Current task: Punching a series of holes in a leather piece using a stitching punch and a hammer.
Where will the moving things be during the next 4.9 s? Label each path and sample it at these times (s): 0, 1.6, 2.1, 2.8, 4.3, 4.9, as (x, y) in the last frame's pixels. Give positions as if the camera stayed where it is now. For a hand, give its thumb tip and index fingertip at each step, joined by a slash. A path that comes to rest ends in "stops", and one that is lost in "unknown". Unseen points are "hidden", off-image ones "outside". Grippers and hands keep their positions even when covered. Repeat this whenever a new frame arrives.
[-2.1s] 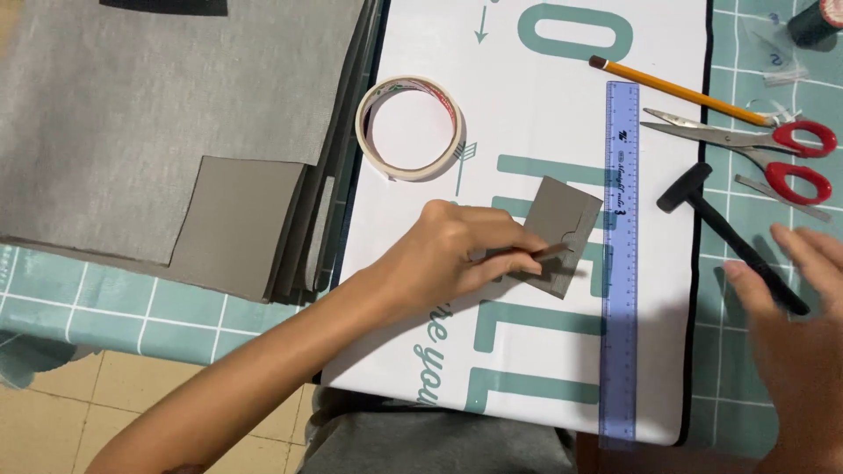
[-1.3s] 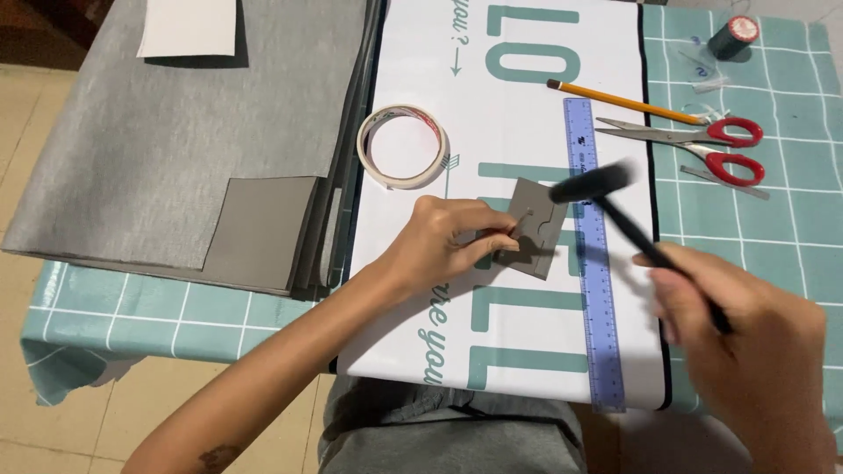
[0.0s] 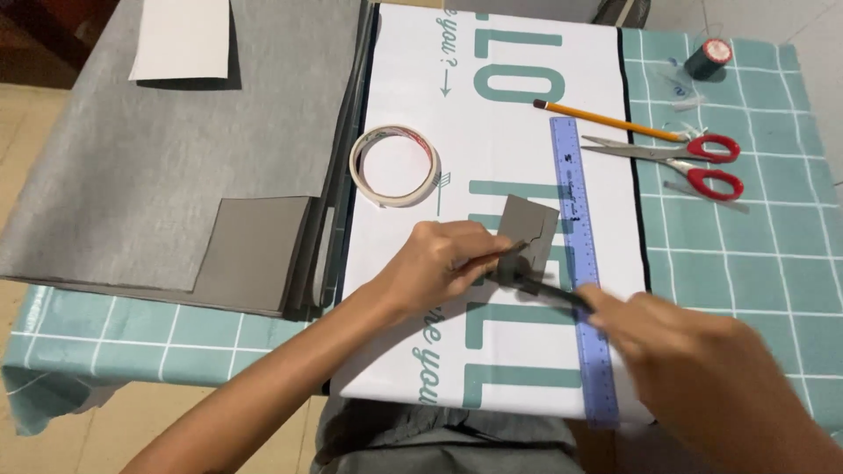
small black hammer: (551, 292) (613, 230) (602, 246) (592, 253) (658, 243) (658, 243)
right hand: (611, 327)/(588, 293) (650, 297)/(628, 257) (676, 302)/(665, 255) (673, 293)/(654, 262) (632, 255)/(657, 216) (508, 242)/(505, 235)

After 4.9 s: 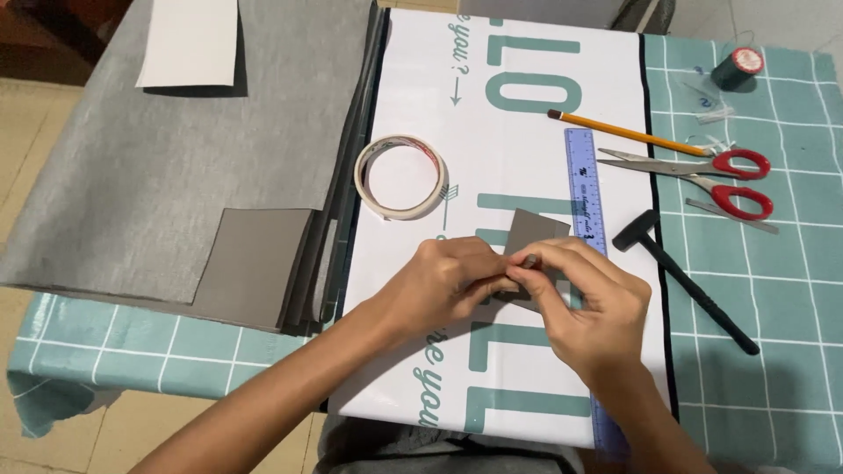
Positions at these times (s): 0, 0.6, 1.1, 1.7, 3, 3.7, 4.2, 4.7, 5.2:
small black hammer: (677, 274) (677, 274) (677, 274) (677, 274) (677, 274) (677, 274) (677, 274) (667, 260) (620, 282)
metal pronged stitching punch: (526, 266) (520, 271) (534, 276) (605, 247) (593, 255) (617, 270) (537, 260) (543, 257) (536, 262)
small gray leather piece: (535, 244) (530, 246) (532, 253) (527, 227) (518, 240) (577, 216) (542, 229) (537, 236) (537, 236)
left hand: (511, 281)/(515, 269) (511, 284)/(514, 274) (485, 265)/(495, 245) (510, 274)/(531, 260) (498, 293)/(538, 274) (474, 267)/(514, 250) (532, 280)/(543, 245) (539, 276)/(547, 252) (537, 277)/(544, 255)
right hand: (512, 265)/(510, 258) (514, 266)/(506, 263) (507, 286)/(513, 276) (599, 250)/(592, 237) (586, 258)/(585, 254) (572, 265)/(589, 264) (530, 272)/(537, 272) (683, 280)/(690, 269) (671, 313)/(648, 306)

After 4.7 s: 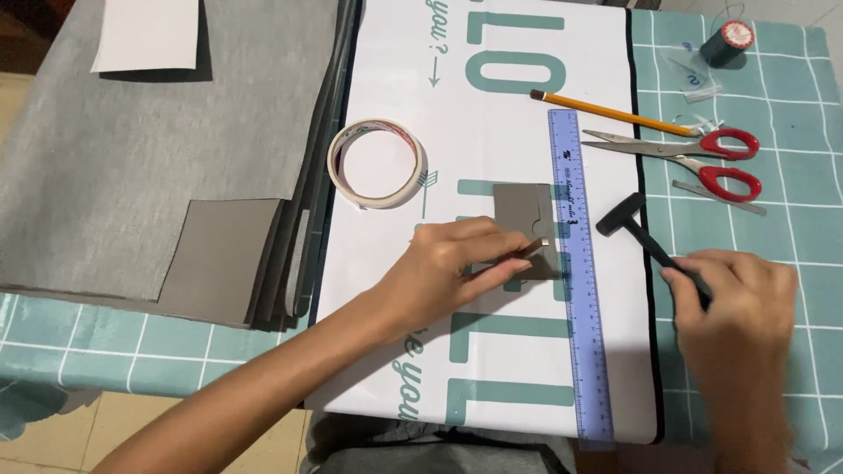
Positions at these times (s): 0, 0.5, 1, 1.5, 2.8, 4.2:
small black hammer: (656, 250) (606, 274) (614, 274) (809, 272) (596, 270) (615, 228)
right hand: (673, 270)/(680, 259) (659, 306)/(636, 298) (655, 302)/(640, 297) (728, 318)/(727, 291) (687, 317)/(642, 287) (687, 281)/(662, 269)

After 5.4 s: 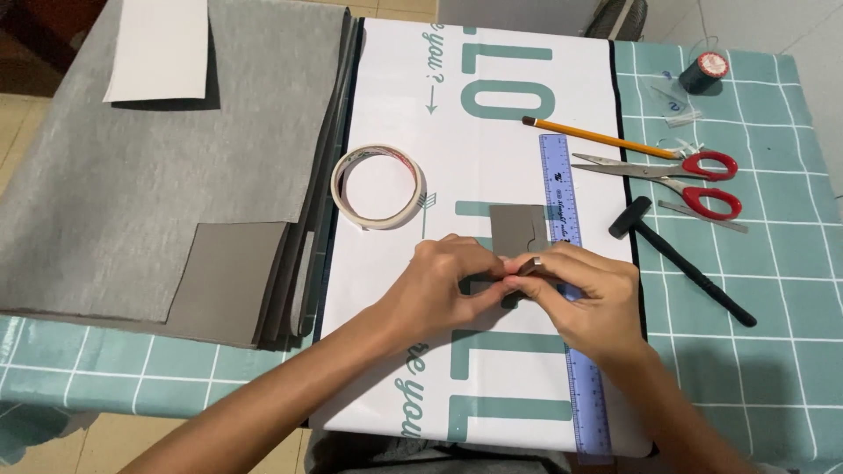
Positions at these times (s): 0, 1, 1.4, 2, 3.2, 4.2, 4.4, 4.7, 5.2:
metal pronged stitching punch: (526, 270) (560, 251) (557, 248) (589, 248) (549, 276) (532, 269) (526, 269) (556, 250) (538, 260)
small gray leather piece: (519, 242) (536, 307) (530, 299) (507, 245) (521, 240) (517, 248) stops
left hand: (509, 289)/(511, 278) (525, 297)/(518, 283) (533, 296)/(525, 269) (524, 303)/(533, 279) (491, 270)/(493, 272) (473, 299)/(472, 294) (471, 297)/(472, 293) (467, 297)/(471, 290) (465, 311)/(487, 295)
right hand: (505, 273)/(503, 266) (554, 257)/(549, 244) (559, 250)/(546, 240) (588, 250)/(587, 236) (510, 278)/(527, 267) (507, 277)/(505, 271) (508, 273)/(504, 269) (532, 259)/(527, 255) (513, 268)/(517, 254)

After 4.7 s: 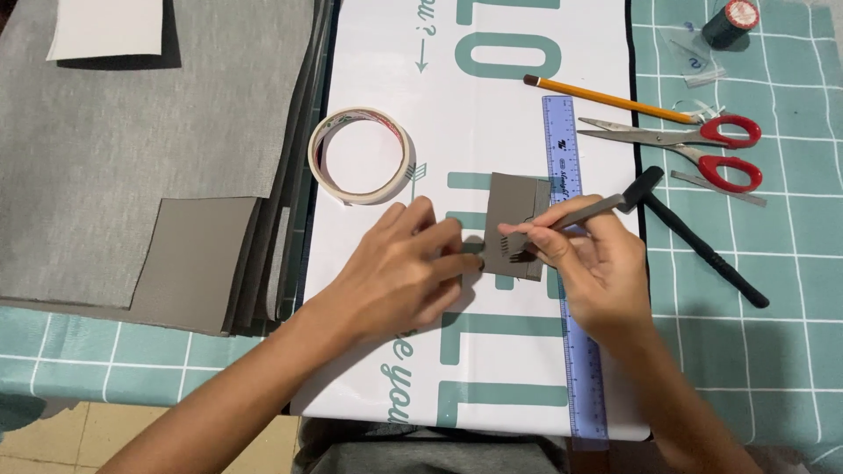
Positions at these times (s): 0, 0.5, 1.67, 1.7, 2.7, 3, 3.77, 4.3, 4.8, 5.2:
metal pronged stitching punch: (562, 221) (543, 232) (540, 239) (540, 239) (535, 243) (533, 244) (525, 233) (519, 230) (529, 233) (531, 232)
left hand: (464, 273)/(468, 265) (461, 288)/(486, 270) (456, 297)/(476, 278) (456, 297)/(476, 278) (456, 291)/(479, 272) stops
right hand: (536, 231)/(530, 227) (515, 241)/(520, 226) (508, 241)/(507, 234) (508, 241)/(507, 234) (507, 241)/(504, 235) (506, 242)/(503, 237) (505, 238)/(498, 234) (499, 238)/(492, 236) (504, 237)/(498, 238) (505, 236)/(500, 237)

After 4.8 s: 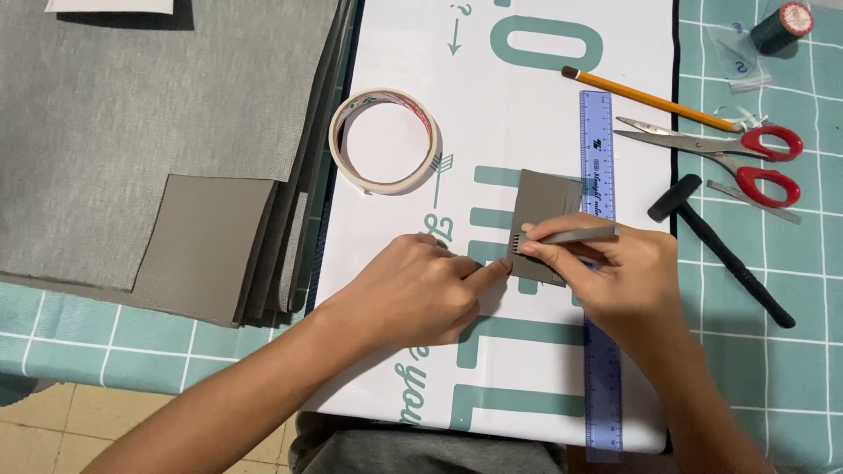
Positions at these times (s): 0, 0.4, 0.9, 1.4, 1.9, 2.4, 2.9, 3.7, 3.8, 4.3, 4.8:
metal pronged stitching punch: (562, 237) (565, 236) (561, 240) (568, 242) (560, 237) (556, 235) (555, 238) (554, 242) (554, 240) (542, 234) (551, 227)
left hand: (471, 289)/(500, 267) (470, 292)/(500, 267) (470, 292)/(501, 267) (470, 289)/(483, 282) (473, 291)/(483, 284) (469, 292)/(486, 282) (471, 291)/(492, 279) (478, 289)/(493, 277) (477, 290)/(493, 278) (512, 241)/(527, 179) (557, 237)/(565, 215)

